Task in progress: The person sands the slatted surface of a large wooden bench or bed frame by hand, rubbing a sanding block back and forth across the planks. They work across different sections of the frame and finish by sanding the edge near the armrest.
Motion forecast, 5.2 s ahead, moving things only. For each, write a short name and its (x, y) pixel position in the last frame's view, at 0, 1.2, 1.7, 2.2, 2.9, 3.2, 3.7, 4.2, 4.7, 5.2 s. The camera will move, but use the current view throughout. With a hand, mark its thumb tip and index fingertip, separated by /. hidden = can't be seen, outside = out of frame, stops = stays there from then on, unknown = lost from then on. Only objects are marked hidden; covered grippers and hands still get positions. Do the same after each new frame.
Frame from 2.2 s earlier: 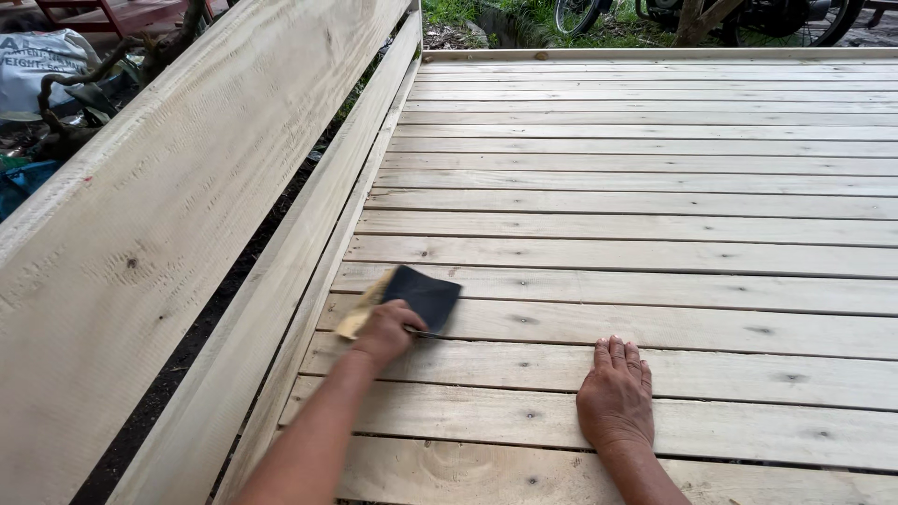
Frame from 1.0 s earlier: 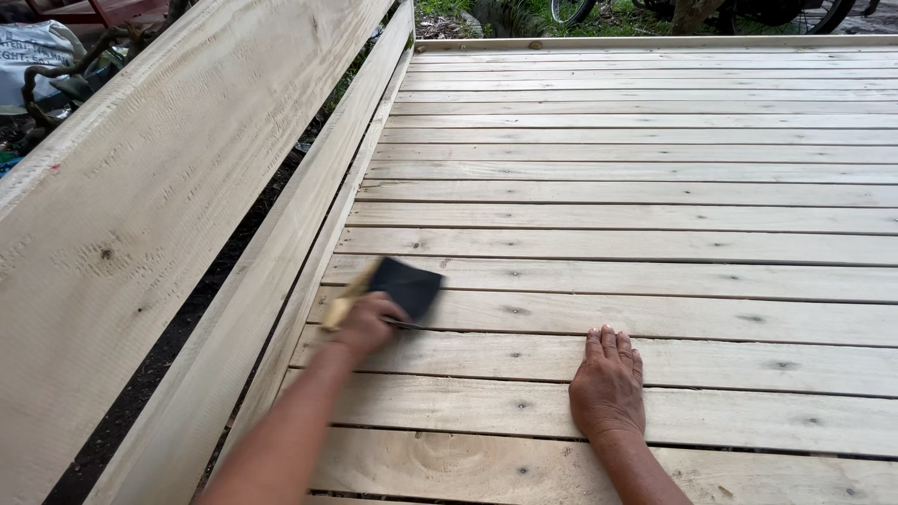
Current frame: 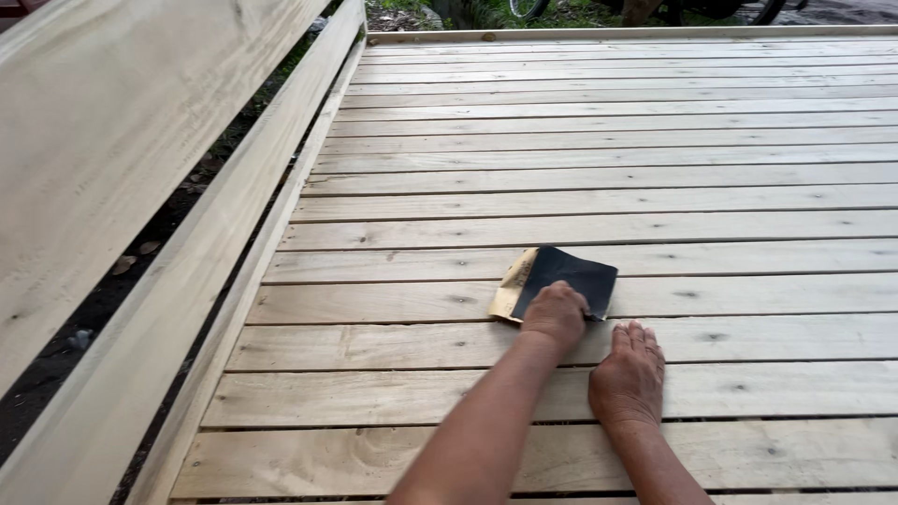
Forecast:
folded black and tan sandpaper: (557, 285) (634, 287) (632, 290) (618, 291) (578, 288) (484, 288) (480, 286) (463, 285) (389, 290) (319, 274)
left hand: (572, 309)/(582, 314) (658, 311)/(669, 317) (651, 311)/(660, 314) (636, 307)/(640, 314) (590, 309)/(599, 316) (489, 313)/(509, 317) (478, 295)/(497, 313) (460, 314)/(479, 318) (383, 312)/(405, 317) (326, 292)/(344, 285)
right hand: (619, 347)/(624, 321) (602, 372)/(653, 330) (605, 368)/(647, 330) (619, 368)/(652, 335) (640, 360)/(657, 329) (641, 358)/(657, 329) (642, 356)/(657, 327) (535, 343)/(551, 314) (509, 334)/(518, 304) (502, 337)/(512, 309)

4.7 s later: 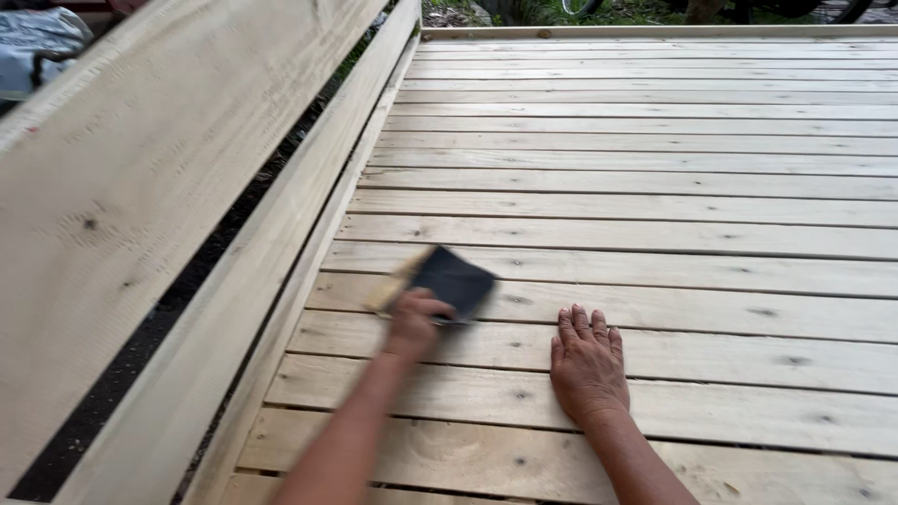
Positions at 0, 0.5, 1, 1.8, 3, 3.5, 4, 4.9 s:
folded black and tan sandpaper: (438, 285) (369, 265) (371, 249) (411, 253) (527, 259) (542, 260) (615, 264) (526, 260)
left hand: (430, 307)/(452, 313) (375, 282)/(392, 277) (356, 280)/(377, 279) (419, 280)/(417, 273) (543, 284)/(548, 279) (567, 287)/(569, 278) (640, 289)/(649, 290) (546, 291)/(552, 278)
right hand: (559, 338)/(569, 308) (552, 341)/(563, 313) (553, 341)/(563, 313) (550, 341)/(560, 312) (645, 348)/(660, 324) stops

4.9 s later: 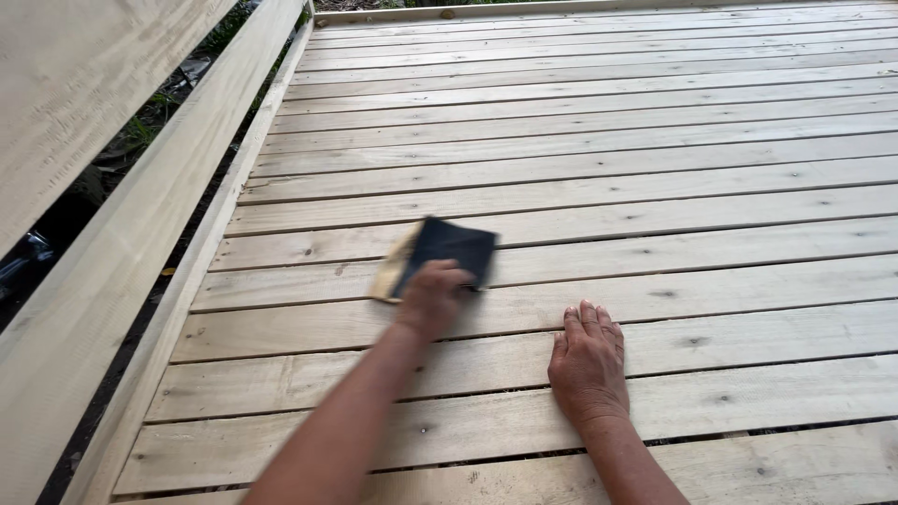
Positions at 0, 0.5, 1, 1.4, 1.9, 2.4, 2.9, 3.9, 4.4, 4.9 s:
folded black and tan sandpaper: (439, 260) (350, 266) (286, 333) (453, 340) (471, 348) (393, 326) (313, 346) (408, 332) (444, 315) (445, 327)
left hand: (463, 289)/(467, 275) (396, 282)/(403, 263) (325, 352)/(328, 323) (479, 385)/(497, 359) (499, 385)/(517, 357) (440, 335)/(430, 305) (354, 359)/(364, 325) (416, 370)/(442, 356) (450, 349)/(470, 341) (468, 356)/(484, 344)
right hand: (560, 333)/(572, 308) (560, 328)/(573, 304) (571, 322)/(578, 296) (559, 350)/(574, 314) (569, 371)/(575, 340) (576, 376)/(596, 340) (581, 372)/(594, 342) (517, 348)/(521, 316) stops

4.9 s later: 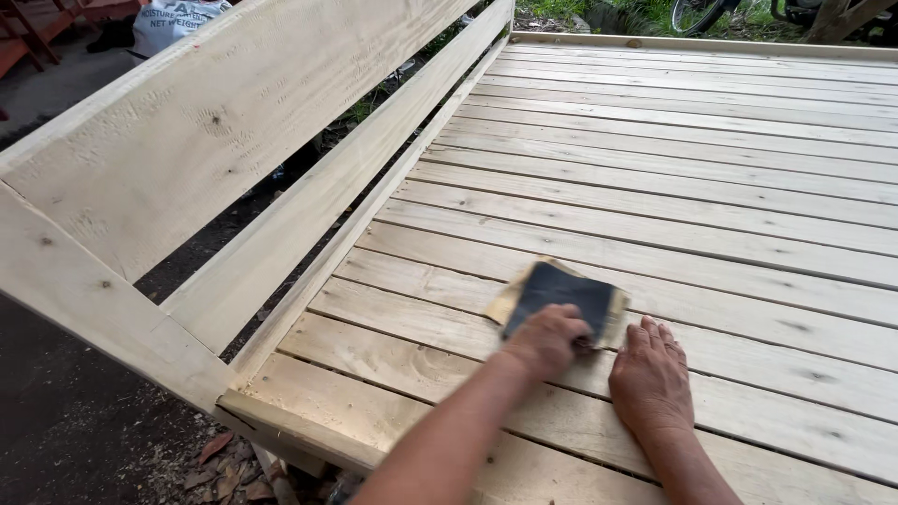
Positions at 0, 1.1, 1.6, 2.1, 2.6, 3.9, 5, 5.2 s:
folded black and tan sandpaper: (560, 306) (524, 294) (523, 297) (468, 291) (459, 287) (396, 277) (657, 330) (588, 317)
left hand: (573, 337)/(591, 333) (557, 329)/(574, 330) (553, 337)/(567, 339) (498, 323)/(509, 332) (482, 318)/(496, 326) (427, 307)/(436, 311) (712, 382)/(719, 388) (629, 357)/(644, 367)
right hand: (624, 346)/(635, 322) (621, 351)/(632, 328) (638, 355)/(643, 340) (647, 362)/(656, 348) (652, 359)/(662, 345) (658, 364)/(653, 349) (796, 401)/(771, 381) (803, 402)/(777, 378)

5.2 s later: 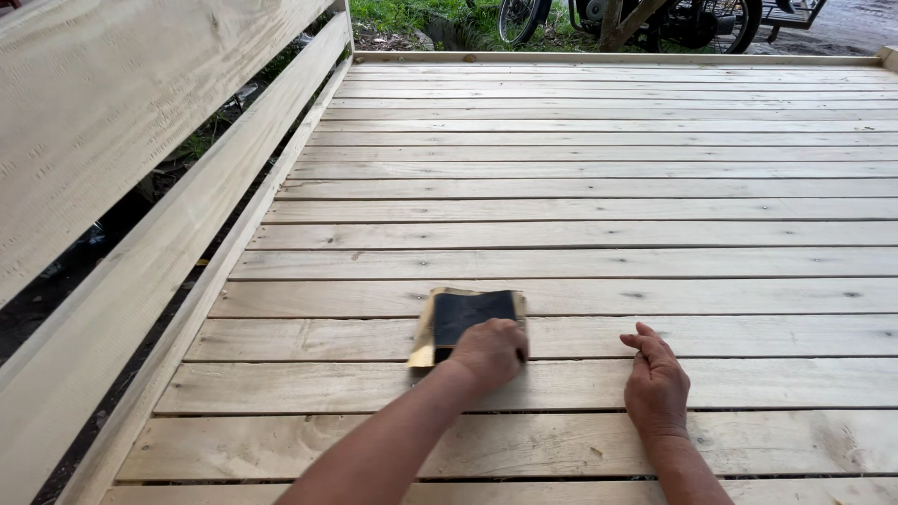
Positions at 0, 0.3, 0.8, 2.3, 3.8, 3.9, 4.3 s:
folded black and tan sandpaper: (470, 325) (543, 325) (523, 325) (587, 325) (340, 330) (274, 330) (445, 358)
left hand: (512, 354)/(526, 359) (594, 352)/(604, 357) (567, 355)/(575, 355) (638, 358)/(644, 364) (370, 344)/(388, 314) (331, 332)/(344, 301) (469, 394)/(491, 368)
right hand: (645, 353)/(624, 338) (646, 350)/(625, 335) (695, 343)/(683, 323) (740, 360)/(726, 340) (585, 346)/(602, 319) (584, 346)/(602, 318) (570, 341)/(601, 316)

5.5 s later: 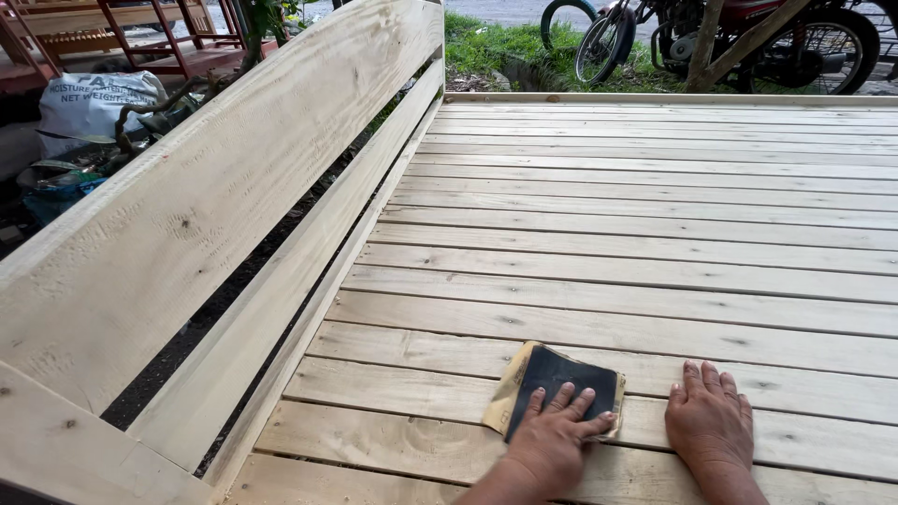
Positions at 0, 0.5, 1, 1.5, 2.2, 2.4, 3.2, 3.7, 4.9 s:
folded black and tan sandpaper: (558, 393) (482, 346) (387, 333) (396, 332) (617, 377) (631, 376) (637, 391) (673, 402) (677, 379)
left hand: (578, 440)/(601, 419) (523, 355)/(528, 330) (431, 332)/(431, 312) (433, 346)/(437, 323) (614, 389)/(617, 379) (601, 367)/(604, 357) (525, 353)/(520, 326) (535, 353)/(522, 323) (526, 347)/(517, 317)
right hand: (679, 385)/(694, 363) (685, 386)/(698, 366) (696, 391)/(703, 368) (697, 394)/(706, 371) (664, 403)/(711, 343) (665, 395)/(672, 351) (633, 434)/(603, 385) (641, 427)/(635, 392) (644, 391)/(628, 351)

